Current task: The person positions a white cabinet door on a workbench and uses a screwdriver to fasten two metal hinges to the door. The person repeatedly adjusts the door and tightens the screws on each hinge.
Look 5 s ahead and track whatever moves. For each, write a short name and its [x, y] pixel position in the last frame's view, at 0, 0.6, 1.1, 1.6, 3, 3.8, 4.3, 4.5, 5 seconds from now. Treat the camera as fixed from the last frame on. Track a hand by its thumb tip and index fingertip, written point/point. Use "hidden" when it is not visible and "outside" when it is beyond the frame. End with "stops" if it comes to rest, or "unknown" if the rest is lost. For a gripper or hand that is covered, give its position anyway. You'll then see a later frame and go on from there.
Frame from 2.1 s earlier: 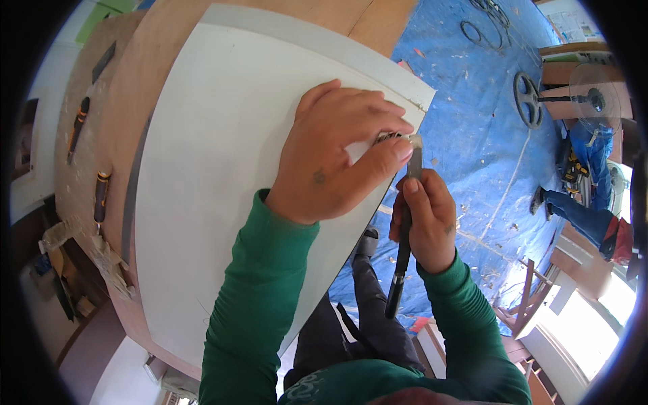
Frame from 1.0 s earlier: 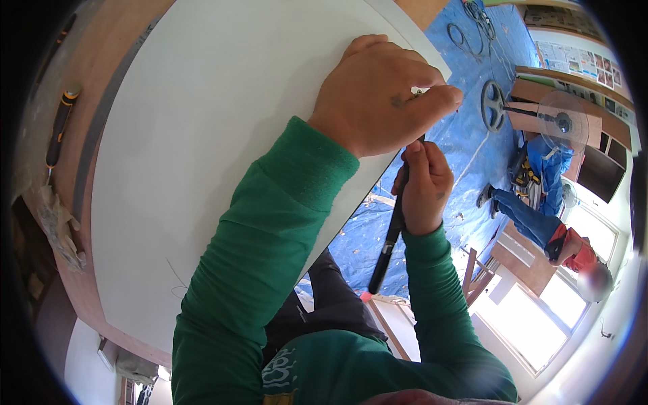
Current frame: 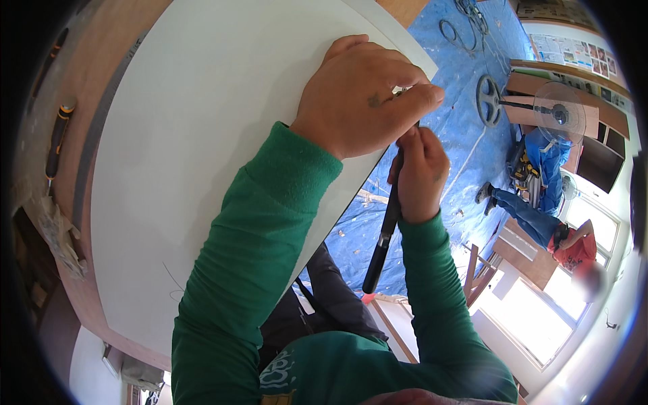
flat metal file with black handle: [395, 197] [395, 197] [396, 192] [411, 148] [365, 281] [349, 290] [365, 257] [390, 240] [383, 249]
left hand: [427, 95]/[419, 94] [432, 99]/[417, 93] [424, 94]/[419, 92] [418, 90]/[419, 85] [408, 62]/[410, 63] [378, 151]/[399, 107] [360, 218]/[373, 186] [378, 252]/[371, 240] [409, 229]/[402, 216]
right hand: [408, 126]/[399, 148] [406, 127]/[399, 151] [412, 126]/[402, 147] [433, 91]/[420, 105] [351, 259]/[348, 254] [344, 295]/[342, 292] [362, 258]/[357, 255] [390, 244]/[379, 234] [390, 242]/[377, 230]

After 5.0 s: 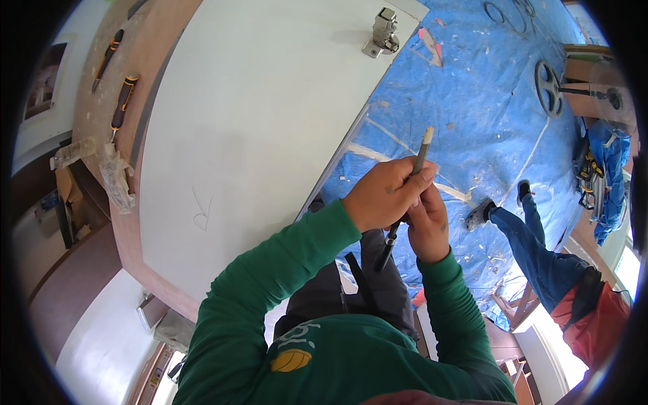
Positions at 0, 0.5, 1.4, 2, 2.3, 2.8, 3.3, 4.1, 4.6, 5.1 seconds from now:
flat metal file with black handle: [405, 200] [428, 157] [408, 134] [420, 143] [408, 147] [399, 129] [423, 132] [411, 136] [438, 127] [441, 149]
left hand: [429, 175]/[428, 169] outside outside/[373, 7] outside/[369, 5] outside/[376, 1] outside outside outside outside outside
right hand: [411, 191]/[401, 181] [432, 118]/[423, 115] [416, 71]/[413, 79] [437, 77]/[428, 100] [423, 85]/[418, 91] [427, 67]/[407, 82] [426, 74]/[412, 85] [429, 73]/[417, 81] [430, 77]/[421, 80] [483, 66]/[456, 76]

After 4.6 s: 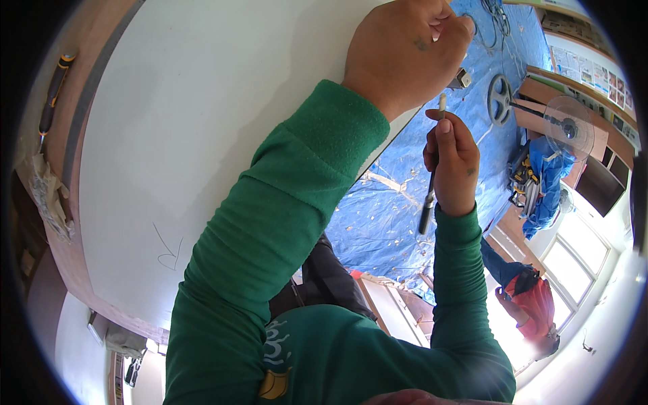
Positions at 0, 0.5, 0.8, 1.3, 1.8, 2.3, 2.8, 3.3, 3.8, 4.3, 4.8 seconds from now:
flat metal file with black handle: [434, 170] [432, 190] [411, 194] [427, 178] [408, 193] [393, 179] [395, 181] [397, 177] [399, 177] [391, 185] [404, 170]
left hand: [473, 19]/[454, 33] [468, 21]/[451, 36] [472, 26]/[456, 38] [472, 23]/[455, 33] [485, 40]/[467, 51] [476, 79]/[459, 70] [474, 76]/[459, 67] [479, 77]/[462, 65] [479, 76]/[461, 67] [481, 76]/[464, 59] [476, 78]/[459, 65]
right hand: [443, 121]/[425, 115] [492, 125]/[467, 130] [456, 140]/[434, 154] [480, 125]/[448, 102] [428, 160]/[403, 172] [419, 128]/[392, 146] [416, 123]/[394, 146] [419, 120]/[397, 145] [423, 121]/[400, 145] [413, 134]/[391, 160] [426, 113]/[403, 141]

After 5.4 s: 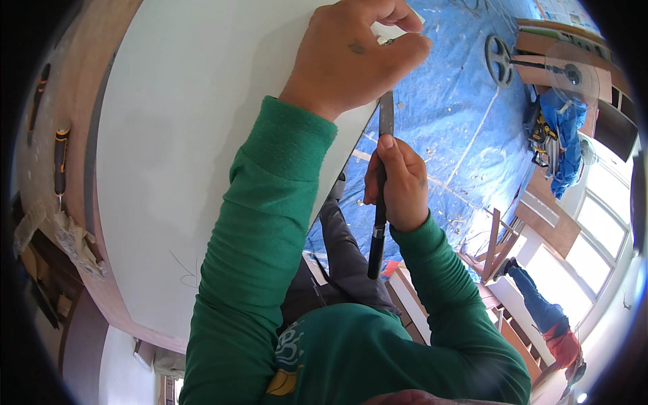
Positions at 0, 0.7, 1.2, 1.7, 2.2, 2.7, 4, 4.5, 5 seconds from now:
flat metal file with black handle: [382, 182] [385, 179] [389, 157] [384, 172] [391, 152] [396, 160] [375, 242] [372, 244] [395, 246]
left hand: [430, 39]/[410, 36] [424, 40]/[407, 28] [421, 39]/[412, 34] [417, 43]/[412, 35] [414, 41]/[411, 32] [403, 42]/[402, 31] [434, 41]/[393, 26] [400, 63]/[401, 34] [365, 57]/[380, 32]
right hand: [386, 135]/[374, 167] [392, 124]/[376, 157] [400, 99]/[382, 130] [395, 113]/[377, 148] [398, 92]/[382, 128] [397, 102]/[386, 135] [358, 216]/[360, 222] [360, 224]/[361, 226] [388, 225]/[388, 227]

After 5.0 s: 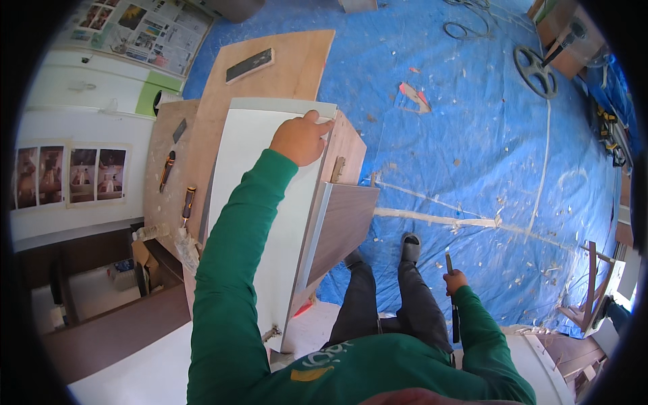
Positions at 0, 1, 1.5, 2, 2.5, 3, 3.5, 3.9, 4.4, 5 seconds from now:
flat metal file with black handle: [453, 296] [492, 301] [496, 289] [493, 265] [485, 264] [474, 261] [458, 258] [435, 273] [439, 271] [444, 268]
left hand: [320, 142]/[328, 123] [326, 129]/[321, 107] [325, 192]/[312, 162] [329, 236]/[304, 209] [380, 169]/[363, 135] [342, 189]/[325, 158] [370, 266]/[369, 272] [405, 278]/[434, 260] [427, 278]/[420, 261] [430, 271]/[398, 258]
right hand: [444, 275]/[446, 278] [485, 284]/[486, 287] [487, 290]/[490, 291] [483, 268]/[488, 266] [517, 288]/[520, 286] [487, 275]/[489, 280] [453, 257]/[454, 267] [427, 282]/[431, 285] [440, 287]/[443, 283] [454, 288]/[460, 274]

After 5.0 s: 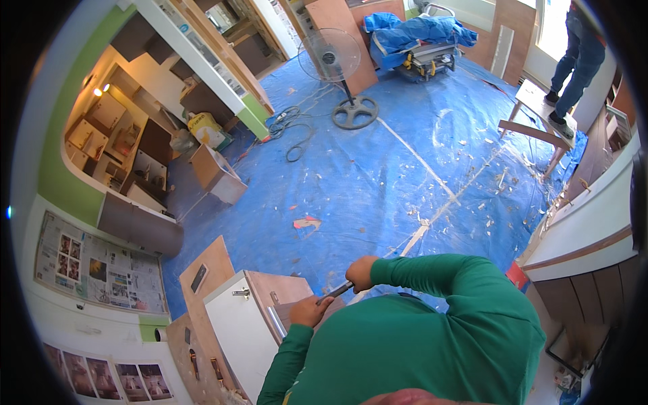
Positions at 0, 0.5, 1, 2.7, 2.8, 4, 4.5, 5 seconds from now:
flat metal file with black handle: [340, 290] [361, 279] [423, 263] [403, 254] [402, 254] [407, 254] stops
left hand: [330, 298]/[315, 307] [315, 304]/[306, 303] [318, 345]/[324, 339] [300, 369]/[287, 368] [302, 370]/[286, 369] [335, 383]/[309, 386] [342, 391]/[316, 396] [344, 398]/[319, 401]
right hand: [357, 292]/[357, 283] [380, 280]/[379, 274] [426, 269]/[434, 264] [415, 259]/[418, 256] [414, 260]/[417, 257] [415, 264]/[416, 258] stops

